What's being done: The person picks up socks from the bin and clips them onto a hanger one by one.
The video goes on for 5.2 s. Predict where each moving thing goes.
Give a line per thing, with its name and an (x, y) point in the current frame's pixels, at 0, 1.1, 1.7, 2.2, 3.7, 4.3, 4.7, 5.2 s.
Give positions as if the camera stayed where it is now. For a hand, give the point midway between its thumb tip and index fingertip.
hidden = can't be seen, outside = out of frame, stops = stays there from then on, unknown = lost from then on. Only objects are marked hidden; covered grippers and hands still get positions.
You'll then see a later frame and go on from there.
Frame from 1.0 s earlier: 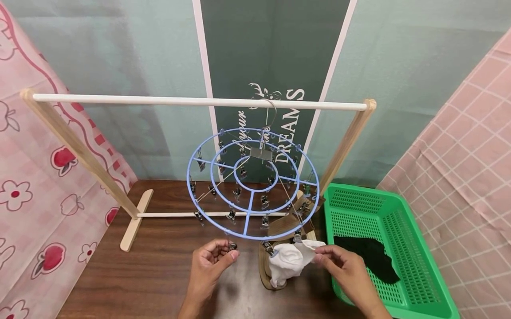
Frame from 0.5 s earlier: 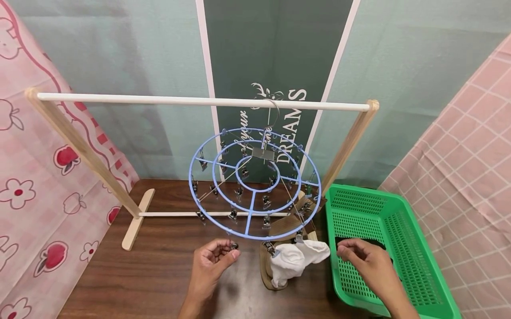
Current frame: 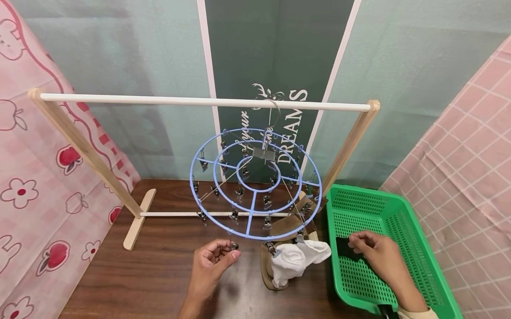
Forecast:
right hand: (357, 242) (360, 238) (363, 247) (360, 252) (352, 255) (359, 255) stops

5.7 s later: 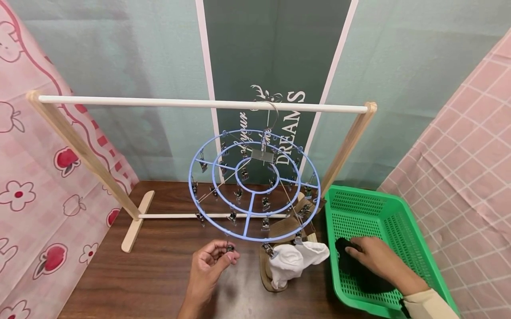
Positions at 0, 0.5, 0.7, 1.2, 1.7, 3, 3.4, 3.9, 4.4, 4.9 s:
black sock: (347, 256) (347, 256) (348, 256) (349, 255) (352, 253) (344, 256) (336, 263) (327, 268) (306, 274) (288, 278)
right hand: (358, 254) (358, 254) (356, 254) (362, 254) (371, 253) (365, 259) (357, 264) (339, 268) (317, 274) (298, 276)

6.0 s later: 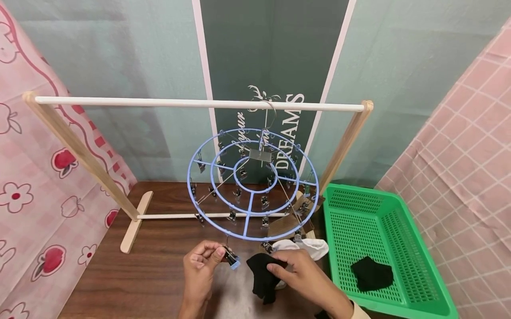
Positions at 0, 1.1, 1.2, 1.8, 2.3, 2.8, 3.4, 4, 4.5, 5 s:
black sock: (264, 276) (253, 272) (252, 272) (253, 272) (255, 273) (257, 273) (265, 273) (278, 272) (287, 270) (294, 267)
left hand: (227, 252) (226, 253) (227, 253) (229, 255) (232, 255) (231, 255) (221, 251) (206, 245) (213, 236) (221, 239)
right hand: (272, 272) (261, 270) (261, 270) (261, 267) (264, 269) (268, 270) (280, 272) (291, 266) (300, 262) (306, 259)

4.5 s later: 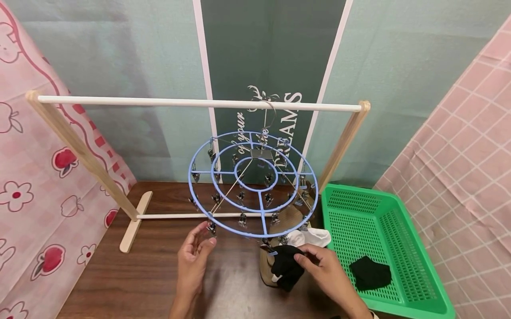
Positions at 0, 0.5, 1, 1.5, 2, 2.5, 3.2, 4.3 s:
black sock: (287, 267) (293, 265) (299, 263) (301, 263) (299, 263) (291, 266) (259, 272) (259, 272)
left hand: (213, 234) (221, 237) (229, 243) (232, 245) (234, 246) stops
right hand: (299, 260) (305, 257) (311, 255) (312, 254) (311, 255) (306, 264) (324, 258) (356, 266)

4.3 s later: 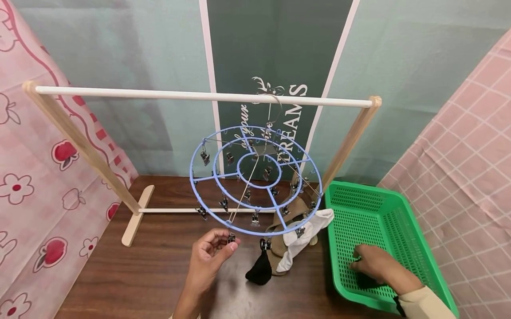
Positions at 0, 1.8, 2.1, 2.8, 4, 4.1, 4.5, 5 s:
black sock: (367, 277) hidden hidden (352, 243) (357, 249) (357, 249) (350, 244) (358, 246)

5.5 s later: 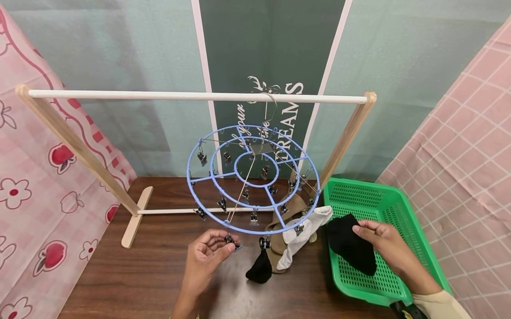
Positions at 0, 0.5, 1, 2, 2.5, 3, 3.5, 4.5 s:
black sock: (350, 243) (334, 254) (312, 266) (283, 267) (273, 265) (264, 263) (265, 267) hidden
right hand: (361, 227) (345, 244) (323, 258) (297, 260) (287, 258) (278, 256) (274, 261) unknown

